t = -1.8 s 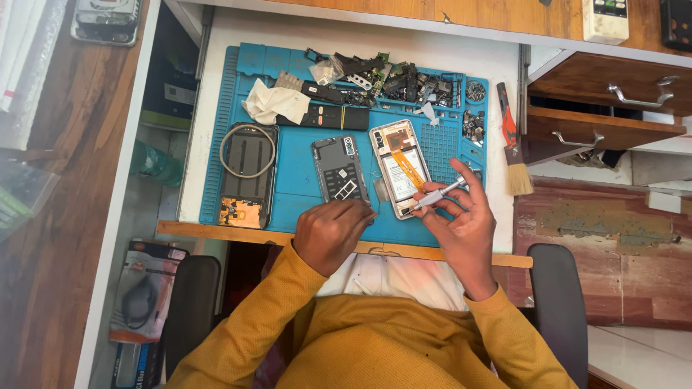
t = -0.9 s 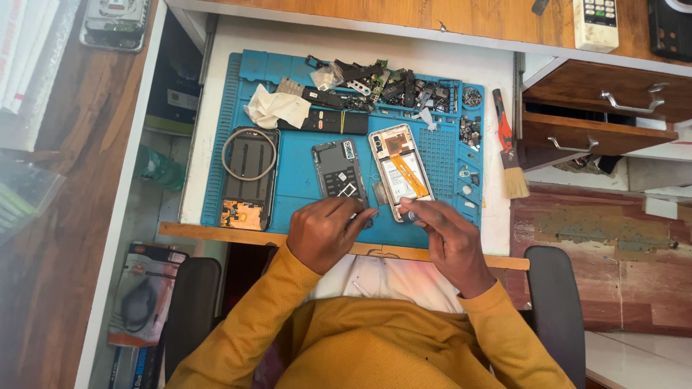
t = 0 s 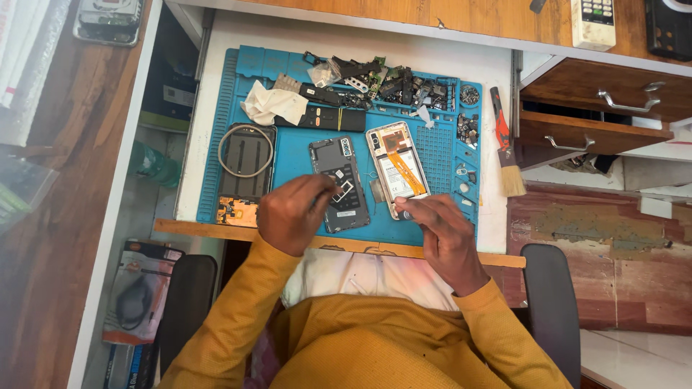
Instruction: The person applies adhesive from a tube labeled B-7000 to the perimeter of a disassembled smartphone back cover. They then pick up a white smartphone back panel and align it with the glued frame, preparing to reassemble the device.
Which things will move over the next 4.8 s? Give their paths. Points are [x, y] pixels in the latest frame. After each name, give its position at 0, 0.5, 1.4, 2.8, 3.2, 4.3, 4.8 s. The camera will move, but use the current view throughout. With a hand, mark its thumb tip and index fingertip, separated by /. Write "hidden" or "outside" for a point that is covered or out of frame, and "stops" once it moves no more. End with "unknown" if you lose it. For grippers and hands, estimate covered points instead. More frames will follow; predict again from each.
silver precision screwdriver: [407, 214] [409, 212] [416, 208] [471, 188] [468, 189] [449, 199] [447, 198]
left hand: [332, 191]/[328, 185] [340, 204]/[345, 203] [377, 228]/[370, 220] [381, 226]/[378, 218] [380, 227]/[377, 218] stops
right hand: [419, 216]/[401, 198] [422, 215]/[403, 193] [411, 216]/[438, 174] [459, 188]/[496, 157] [456, 192]/[493, 157] [443, 201]/[458, 170] [461, 204]/[455, 169]

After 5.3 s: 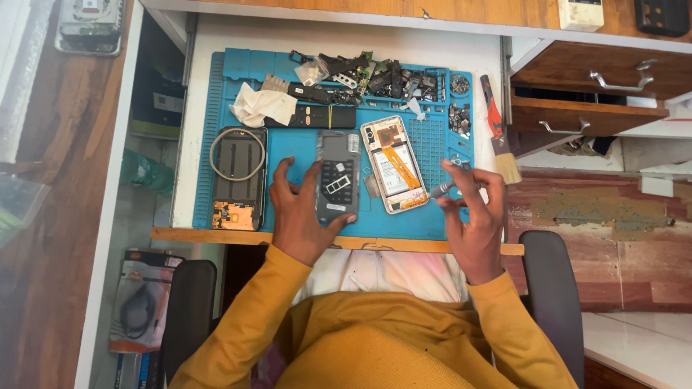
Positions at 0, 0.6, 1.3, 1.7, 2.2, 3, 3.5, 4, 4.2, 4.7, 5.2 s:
silver precision screwdriver: [441, 190] [439, 191] [442, 192] [438, 194] [453, 160] [434, 146] stops
dark gray phone back cover: [337, 177] [329, 175] [317, 166] [307, 140] [295, 133] [337, 145] [325, 141] [320, 134] [321, 139] [331, 144] [323, 138]
B-7000 adhesive tube: hidden hidden hidden hidden hidden hidden hidden [572, 28] [410, 154] [402, 170] [411, 177]
small white tube cap: hidden hidden hidden hidden hidden hidden hidden [492, 5] [351, 168] [344, 180] [345, 182]
left hand: [353, 221]/[318, 165] [345, 212]/[306, 157] [318, 208]/[311, 155] [316, 182]/[288, 136] [317, 172]/[303, 134] [339, 160]/[327, 110] [337, 156]/[324, 110] [340, 154]/[351, 138] [349, 172]/[353, 163] [352, 178]/[348, 173] [353, 179]/[348, 169]
right hand: [448, 193]/[448, 163] [428, 197]/[440, 166] [438, 194]/[448, 165] [433, 197]/[440, 170] [448, 158]/[475, 117] outside outside [599, 65]/[577, 72] [462, 131]/[445, 137] [435, 153]/[410, 156] [444, 159]/[418, 169]

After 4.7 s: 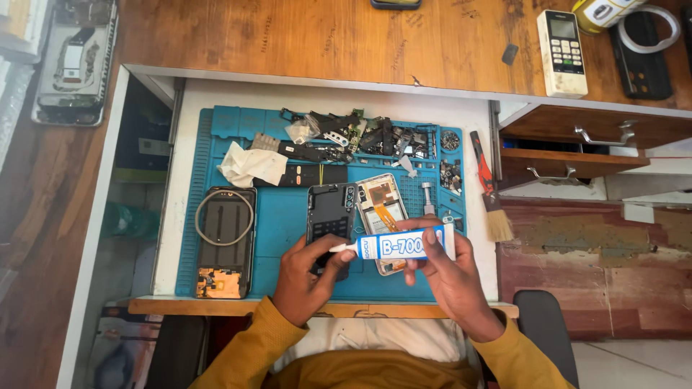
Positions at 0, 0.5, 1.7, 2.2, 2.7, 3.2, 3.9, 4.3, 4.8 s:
dark gray phone back cover: [330, 221] [319, 218] [338, 202] [364, 258] [341, 269] [341, 274] [343, 278] stops
B-7000 adhesive tube: [400, 244] [409, 257] [420, 298] [450, 254] [386, 228] [380, 244] [372, 256] stops
small white tube cap: [342, 249] [343, 252] hidden [305, 242] stops
left hand: [350, 252]/[346, 245] [352, 256]/[347, 243] [360, 235]/[368, 205] [374, 270]/[347, 200] [348, 246]/[332, 205] [347, 249]/[339, 203] [349, 255]/[342, 208] stops
right hand: [432, 231]/[407, 228] [442, 242]/[416, 247] [442, 250]/[419, 278] [490, 231]/[452, 225] [431, 214]/[390, 204] [405, 238]/[378, 223] [396, 250]/[371, 236] stops

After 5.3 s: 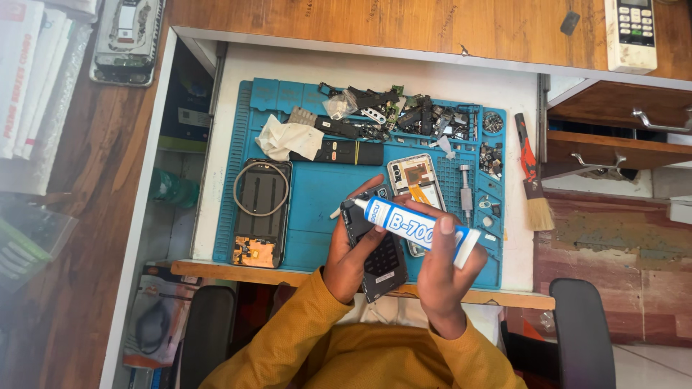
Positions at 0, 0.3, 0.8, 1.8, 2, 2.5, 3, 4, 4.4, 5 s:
dark gray phone back cover: [375, 247] [374, 243] [385, 271] [365, 233] [366, 230] stops
B-7000 adhesive tube: [417, 227] [449, 192] [437, 207] [382, 211] stops
wooden drawer with metal handle: [609, 155] [609, 155] [609, 155] [630, 200] [626, 211] stops
black smartphone with silver edge: hidden hidden hidden [628, 163] [628, 163] [628, 161] [629, 154] [678, 155] [633, 164] [631, 165]
left hand: [383, 224]/[378, 180] [371, 216]/[396, 198] [368, 227]/[401, 216] [351, 194]/[377, 188] [352, 192]/[380, 186] [346, 192]/[373, 185] stops
right hand: [453, 217]/[420, 207] [498, 192]/[448, 179] [472, 209]/[433, 188] [595, 197]/[602, 193] [610, 191]/[607, 203] [599, 183]/[635, 165] [583, 182]/[600, 152] [640, 184]/[684, 144] [600, 193]/[627, 167] [555, 177]/[564, 180]

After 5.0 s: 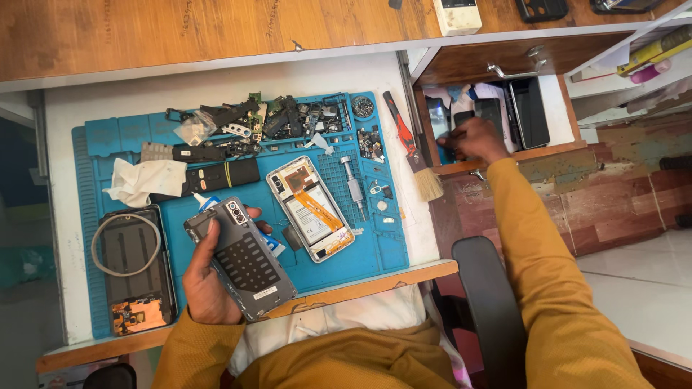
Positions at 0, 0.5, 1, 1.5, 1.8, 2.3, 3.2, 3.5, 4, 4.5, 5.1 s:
dark gray phone back cover: [240, 259] [236, 257] [238, 262] [239, 266] [243, 265] [292, 274] [230, 249] [224, 252] [238, 251] stops
B-7000 adhesive tube: [259, 233] [255, 231] [261, 242] [206, 212] [207, 210] [270, 202] [324, 167] [294, 204] [281, 220] [277, 234] [278, 241]
wooden drawer with metal handle: [506, 159] [505, 154] [496, 160] [486, 111] [481, 98] [462, 106] stops
left hand: [208, 223]/[241, 208] [203, 225]/[238, 209] [207, 227]/[246, 213] [208, 227]/[247, 214] [211, 226]/[255, 212] [263, 226]/[297, 184] [194, 225]/[213, 170] [143, 248]/[210, 173] [155, 243]/[220, 176] [160, 242]/[227, 175] [161, 246]/[228, 177]
right hand: [443, 141]/[453, 141] [479, 169]/[485, 111] [505, 170]/[514, 80] [481, 110]/[514, 79] [480, 97]/[510, 77] [350, 226]/[327, 200] [358, 162]/[325, 156] [301, 202]/[286, 178] [291, 212]/[272, 185] [289, 225]/[268, 203] [289, 233]/[267, 212]

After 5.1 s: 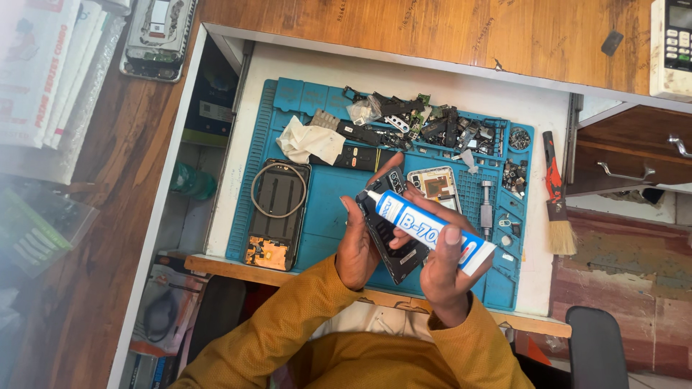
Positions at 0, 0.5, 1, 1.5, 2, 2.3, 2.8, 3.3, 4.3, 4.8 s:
B-7000 adhesive tube: [430, 230] [437, 228] [428, 236] [440, 230] [438, 231] [445, 227] [446, 227] [444, 230] [461, 222] [464, 224]
right hand: [452, 228]/[423, 201] [455, 227]/[426, 199] [447, 235]/[420, 205] [458, 229]/[432, 201] [456, 231]/[430, 201] [464, 226]/[438, 198] [466, 226]/[438, 197] [465, 228]/[439, 200] [481, 219]/[453, 190] [481, 219]/[457, 190]

